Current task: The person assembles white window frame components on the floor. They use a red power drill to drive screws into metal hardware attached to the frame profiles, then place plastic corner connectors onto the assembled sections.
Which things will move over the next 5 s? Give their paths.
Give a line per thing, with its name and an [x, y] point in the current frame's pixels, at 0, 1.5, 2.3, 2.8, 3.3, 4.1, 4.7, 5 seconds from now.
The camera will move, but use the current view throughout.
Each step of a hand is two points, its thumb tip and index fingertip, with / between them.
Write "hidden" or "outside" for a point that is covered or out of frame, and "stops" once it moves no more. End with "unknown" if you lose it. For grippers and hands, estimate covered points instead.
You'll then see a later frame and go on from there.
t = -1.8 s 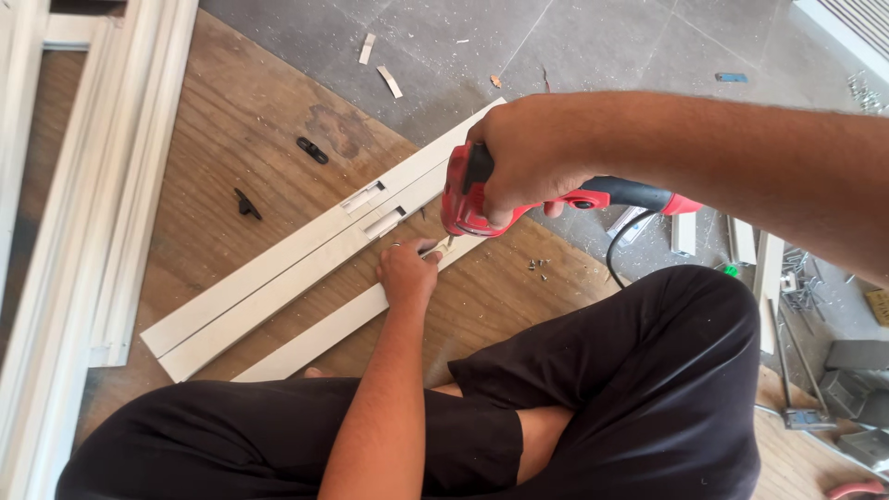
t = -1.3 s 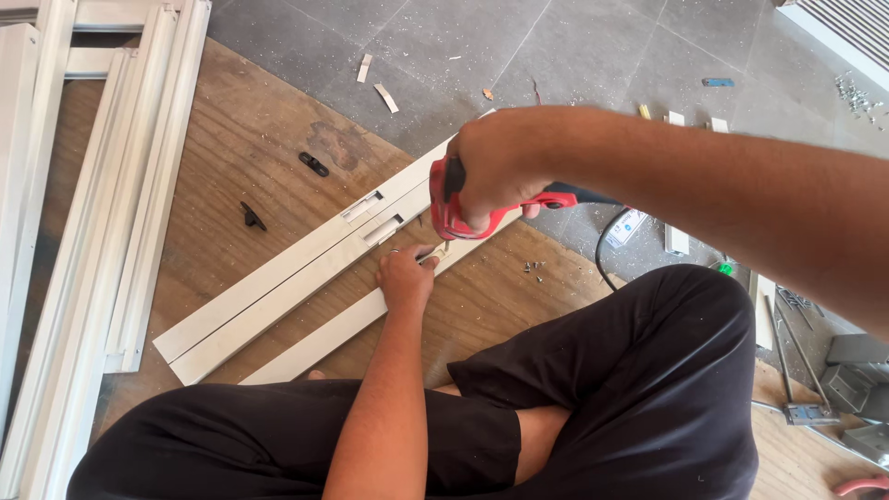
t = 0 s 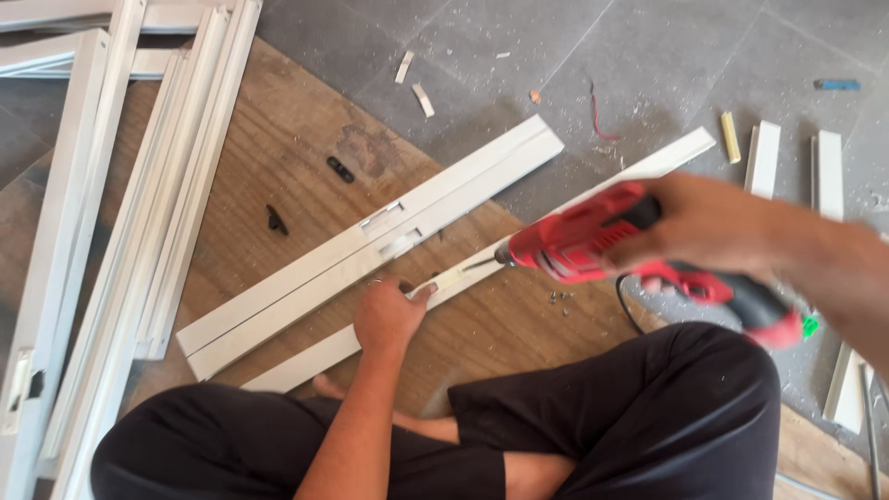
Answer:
red power drill: [632, 247] [622, 315] [610, 290] [535, 287] [461, 276] [446, 275] [424, 281] [421, 279]
long white frame profile with latch: [438, 289] [426, 290] [426, 290] [426, 290] [417, 290] stops
small metal screw: hidden [407, 253] [427, 283] [416, 288] [418, 281] stops
left hand: [427, 289]/[404, 282] [395, 247]/[407, 253] [412, 297]/[428, 279] [408, 304]/[423, 283] [396, 287]/[409, 272] [395, 286]/[407, 267] stops
right hand: [602, 270]/[587, 228] [632, 341]/[613, 295] [585, 319]/[573, 256] [499, 319]/[498, 256] [421, 311]/[430, 259] [406, 304]/[411, 247] [399, 315]/[401, 258] [400, 317]/[404, 258]

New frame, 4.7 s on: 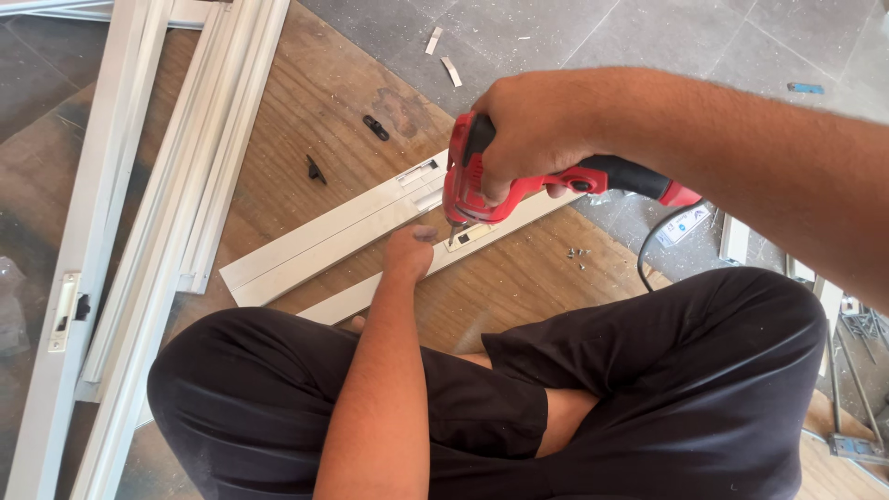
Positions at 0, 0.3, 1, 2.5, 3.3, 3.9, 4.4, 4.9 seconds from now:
red power drill: [511, 181] [508, 180] [516, 179] [759, 269] [737, 277] [642, 304] [625, 310] [634, 309]
small metal screw: hidden hidden hidden hidden [566, 207] [435, 210] [426, 226] [430, 229]
left hand: [418, 248]/[433, 230] [420, 248]/[433, 230] [437, 250]/[441, 232] [571, 252]/[569, 238] [576, 210]/[572, 209] [430, 206]/[440, 209] [420, 217]/[428, 225] [425, 219]/[429, 227]
right hand: [492, 204]/[485, 167] [493, 206]/[487, 167] [467, 207]/[470, 171] [789, 317]/[741, 260] [783, 318]/[721, 272] [689, 333]/[629, 308] [670, 348]/[619, 288] [674, 346]/[626, 282]

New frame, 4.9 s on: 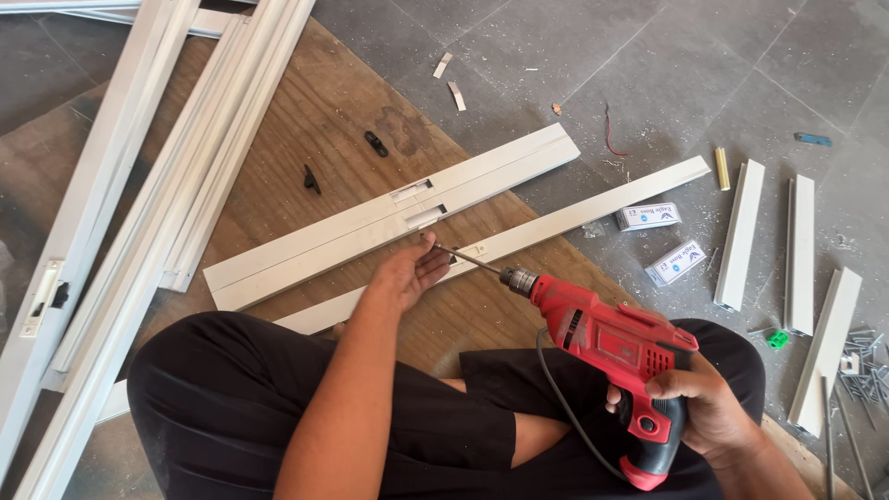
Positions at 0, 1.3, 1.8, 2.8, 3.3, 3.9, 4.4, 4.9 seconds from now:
red power drill: [621, 347] [639, 278] [635, 276] [618, 263] [585, 248] [571, 230] [558, 222] [554, 221]
small metal screw: [435, 246] [455, 271] [431, 251] [452, 261] stops
left hand: [430, 236]/[435, 244] [444, 263]/[451, 266] [432, 246]/[434, 248] [456, 269]/[452, 260] stops
right hand: [654, 390]/[617, 319] [675, 307]/[639, 244] [676, 300]/[634, 240] [640, 283]/[611, 233] [592, 275]/[564, 217] [566, 255]/[541, 211] [557, 244]/[532, 203] [555, 243]/[531, 206]

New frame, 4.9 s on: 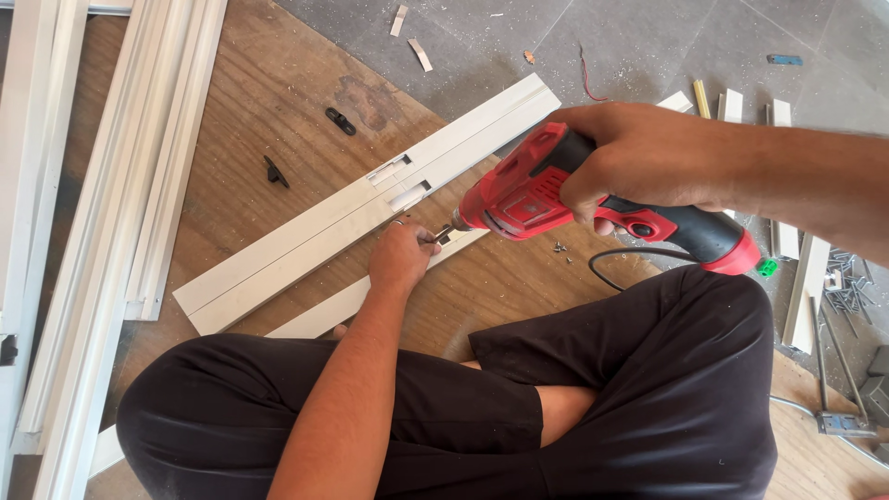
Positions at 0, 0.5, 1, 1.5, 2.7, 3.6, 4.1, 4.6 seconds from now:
red power drill: [563, 192] [567, 191] [571, 191] [567, 194] [555, 206] [514, 192] [485, 198] [478, 184]
left hand: [440, 250]/[434, 243] [437, 248]/[431, 241] [439, 247]/[431, 239] [438, 249]/[431, 240] [434, 251]/[429, 246] [422, 244]/[409, 243] stops
right hand: [572, 219]/[530, 176] [578, 222]/[541, 172] [592, 215]/[546, 166] [586, 220]/[549, 168] [572, 238]/[530, 186] [486, 230]/[477, 178] [490, 235]/[465, 180] [462, 220]/[443, 174]

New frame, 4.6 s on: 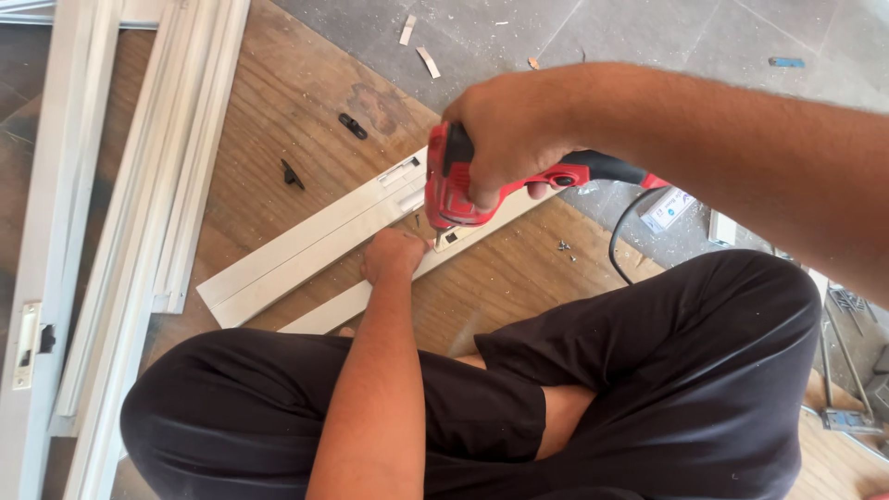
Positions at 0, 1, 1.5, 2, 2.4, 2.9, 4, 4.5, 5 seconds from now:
red power drill: [493, 178] [764, 292] [762, 343] [791, 328] [769, 328] [767, 320] stops
long white frame profile with latch: [433, 250] [492, 215] [500, 222] [599, 162] [636, 117] [624, 135] stops
short white frame profile: [811, 157] [811, 157] [811, 157] [811, 157] [811, 157] [810, 155] [585, 56] [511, 78] [513, 49]
long metal screw: hidden hidden hidden [798, 237] [798, 237] [798, 237] [798, 237] [798, 237] [773, 229]
left hand: [432, 240]/[418, 241] [433, 265]/[407, 237] [420, 273]/[399, 254] [464, 225]/[454, 186] [445, 187]/[435, 147] [413, 218]/[397, 186] [637, 111]/[634, 119] [537, 130]/[512, 139] [542, 135]/[513, 138]
right hand: [484, 206]/[464, 163] [813, 317]/[745, 289] [783, 379]/[746, 343] [809, 370]/[776, 330] [778, 368]/[757, 338] [780, 222]/[817, 222] [699, 79]/[665, 84] [852, 250]/[857, 243] [762, 247]/[761, 243]

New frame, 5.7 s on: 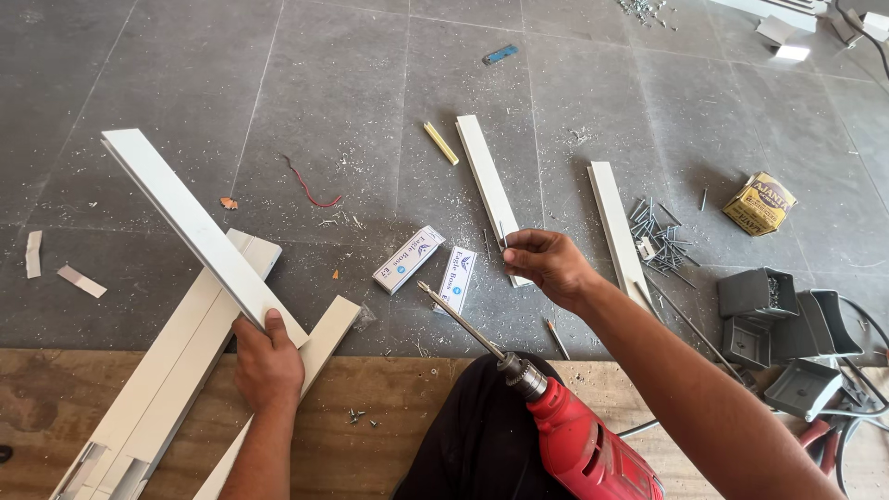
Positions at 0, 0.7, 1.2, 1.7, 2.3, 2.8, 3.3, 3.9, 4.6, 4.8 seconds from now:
long white frame profile with latch: [250, 437] [250, 437] [250, 437] [250, 437] outside outside outside outside outside outside
short white frame profile: [204, 239] [200, 239] [154, 236] outside outside outside outside outside outside outside
long metal screw: [503, 236] [477, 263] stops
left hand: [273, 313]/[254, 322] [270, 314]/[249, 326] [244, 326]/[231, 331] [48, 426]/[78, 414] [56, 404]/[43, 410] [69, 380]/[90, 376] [71, 379]/[128, 380] [64, 382]/[122, 383] [62, 385]/[116, 385] [51, 384]/[95, 380]
right hand: [508, 253]/[505, 244] [635, 230]/[634, 209] [637, 234]/[643, 233] [568, 227]/[564, 216] [173, 445]/[188, 423] [187, 387]/[178, 383] [136, 439]/[147, 415] [138, 429]/[156, 405] [209, 363]/[207, 340] [253, 363]/[251, 345]

